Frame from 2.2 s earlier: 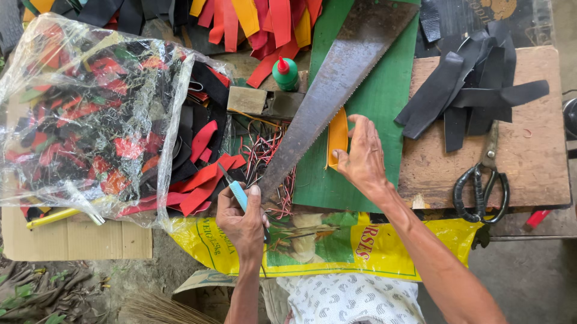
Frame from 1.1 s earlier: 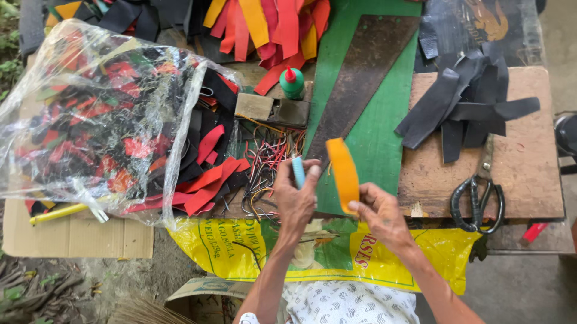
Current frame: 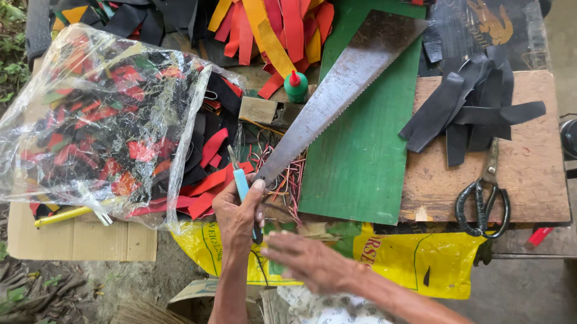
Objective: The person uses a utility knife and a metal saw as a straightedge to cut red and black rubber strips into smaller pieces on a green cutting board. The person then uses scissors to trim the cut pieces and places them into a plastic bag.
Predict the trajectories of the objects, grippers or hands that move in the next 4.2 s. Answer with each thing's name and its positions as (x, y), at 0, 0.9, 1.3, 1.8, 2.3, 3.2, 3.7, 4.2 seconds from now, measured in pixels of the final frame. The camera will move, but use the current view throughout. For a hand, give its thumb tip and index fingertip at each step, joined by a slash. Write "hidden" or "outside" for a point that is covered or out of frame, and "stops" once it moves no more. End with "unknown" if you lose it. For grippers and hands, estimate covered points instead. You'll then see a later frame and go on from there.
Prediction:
metal saw blade: (343, 86) (363, 85) (363, 85) (363, 85) (365, 83) (376, 108) (366, 108) (363, 107)
light blue utility knife: (242, 184) (174, 176) (256, 186) (291, 191) (290, 193) (310, 232) (305, 237) (310, 240)
red rubber strip: (209, 182) (193, 171) (301, 182) (346, 190) (370, 167) (339, 157) stops
left hand: (261, 183)/(262, 179) (182, 163)/(175, 164) (272, 174)/(272, 170) (314, 191)/(313, 186) (302, 196)/(288, 187) (325, 233)/(328, 231) (319, 235)/(321, 233) (323, 233)/(324, 232)
right hand: (287, 277)/(266, 249) (356, 204)/(355, 193) (358, 208)/(337, 184) (378, 183)/(389, 165) (362, 209)/(360, 196) (346, 201)/(337, 176) (360, 192)/(356, 185) (340, 172)/(345, 142)

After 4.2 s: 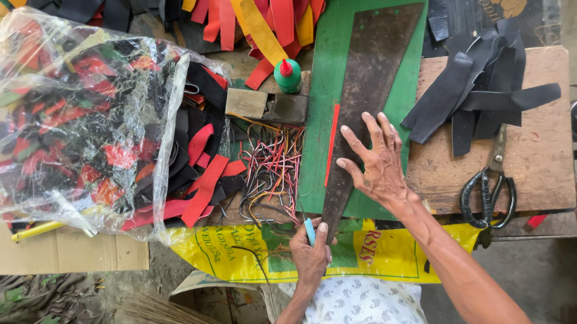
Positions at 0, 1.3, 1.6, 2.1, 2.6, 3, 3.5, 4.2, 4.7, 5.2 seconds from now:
metal saw blade: (365, 95) (355, 83) (355, 86) (362, 80) (366, 69) (371, 59) (370, 65) (365, 71) (363, 81) (356, 90)
light blue utility knife: (310, 231) (313, 228) (312, 229) (280, 210) (333, 134) (334, 124) (334, 128) (332, 152) (331, 168) (328, 195)
left hand: (323, 225)/(324, 221) (328, 224)/(330, 228) (328, 225)/(328, 230) (286, 213)/(290, 200) (334, 138)/(337, 133) (334, 128)/(335, 123) (334, 132)/(334, 125) (332, 159)/(333, 152) (332, 178)/(332, 166) (329, 206)/(328, 190)
right hand: (339, 161)/(343, 128) (337, 175)/(343, 126) (336, 176)/(343, 127) (339, 175)/(342, 122) (351, 172)/(343, 119) (344, 174)/(344, 118) (346, 174)/(343, 120) (345, 173)/(342, 119) (343, 174)/(343, 119) (338, 176)/(341, 119)

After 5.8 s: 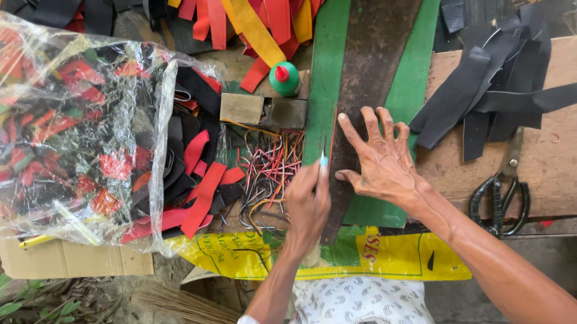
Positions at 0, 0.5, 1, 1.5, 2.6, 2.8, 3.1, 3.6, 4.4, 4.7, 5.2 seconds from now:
light blue utility knife: (324, 162) (334, 125) (334, 132) (330, 182) (333, 126) (335, 124) (334, 124) (333, 158) (323, 187) (320, 181) (298, 164)
left hand: (323, 171)/(323, 162) (335, 129)/(335, 123) (335, 142)/(335, 142) (330, 193)/(331, 181) (334, 129)/(334, 122) (335, 129)/(336, 122) (335, 132)/(335, 132) (333, 171)/(334, 168) (329, 184)/(323, 177) (323, 179)/(319, 175) (306, 169)/(305, 167)

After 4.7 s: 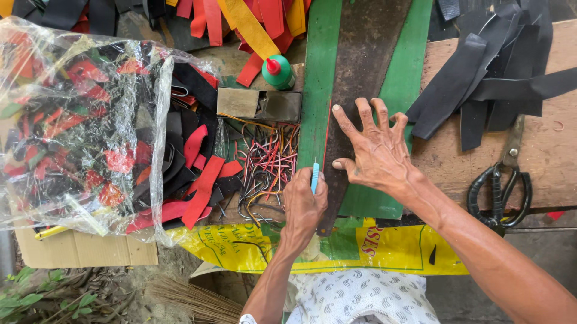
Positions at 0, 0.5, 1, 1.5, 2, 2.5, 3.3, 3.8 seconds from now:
metal saw blade: (358, 79) (359, 77) (360, 76) (360, 76) (360, 76) (361, 75) (361, 65) (322, 78)
light blue utility knife: (315, 177) (292, 159) (329, 123) (329, 121) (329, 120) (322, 181) (280, 219) (216, 203)
left hand: (318, 175)/(315, 171) (299, 164)/(299, 162) (329, 128)/(329, 122) (329, 125)/(329, 119) (330, 128)/(331, 130) (322, 194)/(324, 186) (295, 211)/(287, 215) (237, 194)/(231, 194)
right hand: (339, 168)/(337, 108) (338, 166)/(337, 107) (342, 162)/(338, 108) (342, 163)/(338, 107) (345, 162)/(337, 106) (342, 161)/(339, 105) (336, 159)/(341, 110) (323, 149)/(353, 101)

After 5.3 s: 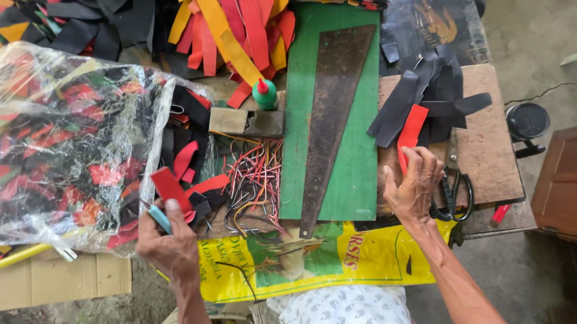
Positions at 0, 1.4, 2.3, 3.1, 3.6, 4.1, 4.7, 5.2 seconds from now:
metal saw blade: (332, 112) (327, 106) (307, 89) (307, 102) (323, 115) (321, 108) (298, 78) (298, 78)
light blue utility knife: (160, 218) (283, 234) (239, 191) (247, 205) (286, 236) (287, 234) (210, 206) (183, 171)
red rubber strip: (411, 133) (215, 29) stops
red rubber strip: (172, 193) (333, 169) (323, 166) (303, 172) (301, 156) (301, 156) (333, 164) (317, 145)
left hand: (174, 201)/(170, 203) (295, 227)/(285, 228) (257, 186)/(261, 187) (264, 203)/(268, 203) (299, 228)/(302, 228) (300, 226)/(303, 229) (218, 193)/(216, 193) (186, 174)/(174, 164)
right hand: (391, 170)/(405, 151) (339, 183)/(335, 166) (331, 190)/(323, 168) (315, 189)/(308, 168) (312, 170)/(314, 142) (316, 159)/(319, 133) (335, 174)/(343, 143) (318, 148)/(312, 134)

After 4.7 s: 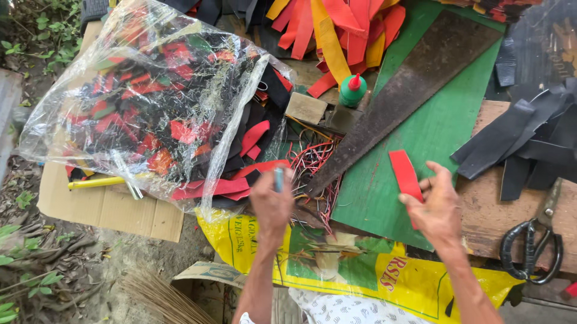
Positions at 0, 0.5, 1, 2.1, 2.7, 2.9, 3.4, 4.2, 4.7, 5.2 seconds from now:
metal saw blade: (410, 88) (410, 88) (410, 88) (410, 88) (410, 88) (410, 88) (410, 88) (415, 131) (406, 139) (401, 142)
light blue utility knife: (279, 180) (262, 139) (249, 137) (325, 152) (403, 129) (400, 130) (334, 163) (327, 235) (325, 241) (325, 244)
red rubber strip: (407, 183) (405, 158) (349, 59) stops
pinkish-red rubber strip: (253, 137) (269, 131) (287, 149) (361, 193) (400, 175) (398, 174) (410, 172) (409, 152) (398, 167) (398, 167)
left hand: (291, 171)/(287, 170) (264, 143)/(257, 130) (274, 133)/(266, 120) (337, 152)/(335, 146) (396, 132)/(400, 133) (393, 134)/(399, 132) (328, 170)/(327, 148) (350, 235)/(352, 236) (345, 239)/(347, 243) (343, 240)/(346, 244)
right hand: (407, 193)/(428, 165) (411, 162)/(406, 145) (355, 165)/(356, 141) (373, 209)/(371, 217) (386, 194)/(391, 184) (381, 192)/(389, 177) (375, 202)/(391, 147) (384, 199)/(388, 167) (377, 202)/(380, 186) (378, 228)/(378, 215)

